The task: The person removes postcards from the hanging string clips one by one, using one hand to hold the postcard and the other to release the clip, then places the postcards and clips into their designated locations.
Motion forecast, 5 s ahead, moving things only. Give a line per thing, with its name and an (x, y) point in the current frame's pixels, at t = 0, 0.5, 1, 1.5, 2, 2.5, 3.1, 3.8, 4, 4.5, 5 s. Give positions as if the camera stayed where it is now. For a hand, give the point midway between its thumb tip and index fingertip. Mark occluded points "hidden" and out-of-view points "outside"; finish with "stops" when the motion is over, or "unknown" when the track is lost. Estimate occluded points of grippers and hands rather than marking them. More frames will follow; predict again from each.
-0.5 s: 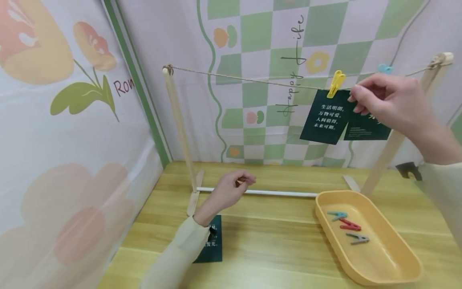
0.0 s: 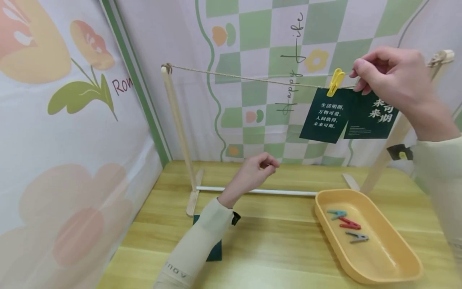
green postcard with four lines of text: (328, 115) (328, 115) (328, 115) (328, 115) (331, 118) (336, 122) (329, 127) (298, 131) (293, 134) (281, 149) (275, 160)
yellow clothespin: (336, 82) (336, 82) (333, 83) (334, 85) (335, 85) (335, 84) (339, 75) (344, 108) (340, 131) (336, 166) (337, 191)
left hand: (286, 167) (301, 157) (303, 143) (309, 139) (318, 141) (320, 145) (313, 151) (297, 163) (291, 168) (277, 179) (269, 190)
right hand: (365, 69) (355, 68) (346, 75) (342, 75) (342, 74) (345, 73) (356, 60) (350, 107) (346, 133) (340, 170) (340, 195)

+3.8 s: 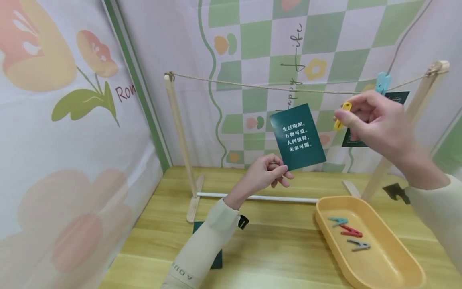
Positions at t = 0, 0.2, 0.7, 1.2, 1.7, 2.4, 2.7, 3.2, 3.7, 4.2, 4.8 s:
green postcard with four lines of text: (297, 137) (293, 141) (281, 155) (274, 166) (258, 183) (229, 203) (220, 216) (210, 232) (208, 240) stops
yellow clothespin: (342, 116) (339, 138) (335, 172) (337, 198) (345, 219) (358, 242) (359, 249) (357, 248) (357, 249) stops
left hand: (297, 169) (291, 174) (277, 185) (270, 196) (255, 210) (223, 227) (211, 239) (200, 256) (200, 264) (198, 266) (198, 262)
right hand: (349, 115) (345, 140) (340, 177) (340, 201) (349, 224) (362, 247) (364, 254) stops

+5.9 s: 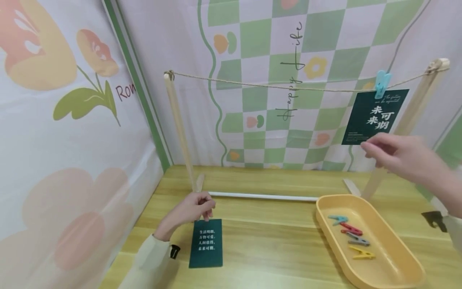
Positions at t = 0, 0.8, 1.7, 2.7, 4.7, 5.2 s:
green postcard with large characters: (374, 117) (374, 117) (374, 117) (374, 117) (361, 125) (331, 134)
left hand: (224, 206) (258, 187) (308, 160) (347, 141) (345, 150) (321, 158)
right hand: (372, 150) (402, 69) (389, 69) (389, 70) unknown

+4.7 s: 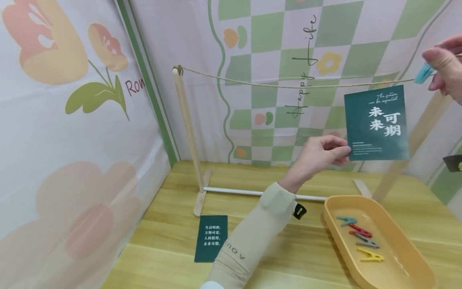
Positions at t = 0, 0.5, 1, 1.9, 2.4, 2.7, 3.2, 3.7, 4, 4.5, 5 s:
green postcard with large characters: (376, 124) (344, 133) (316, 145) (276, 171) (262, 189) (249, 199) (232, 213) (218, 229) (215, 232) (214, 237) (212, 237)
light blue clothespin: hidden hidden hidden (380, 178) (368, 211) (359, 226) (364, 244) (365, 253) (369, 255) (372, 264) (381, 274)
left hand: (358, 150) (332, 158) (305, 167) (267, 191) (254, 206) (242, 216) (225, 231) (213, 243) (210, 246) (208, 249) (207, 248)

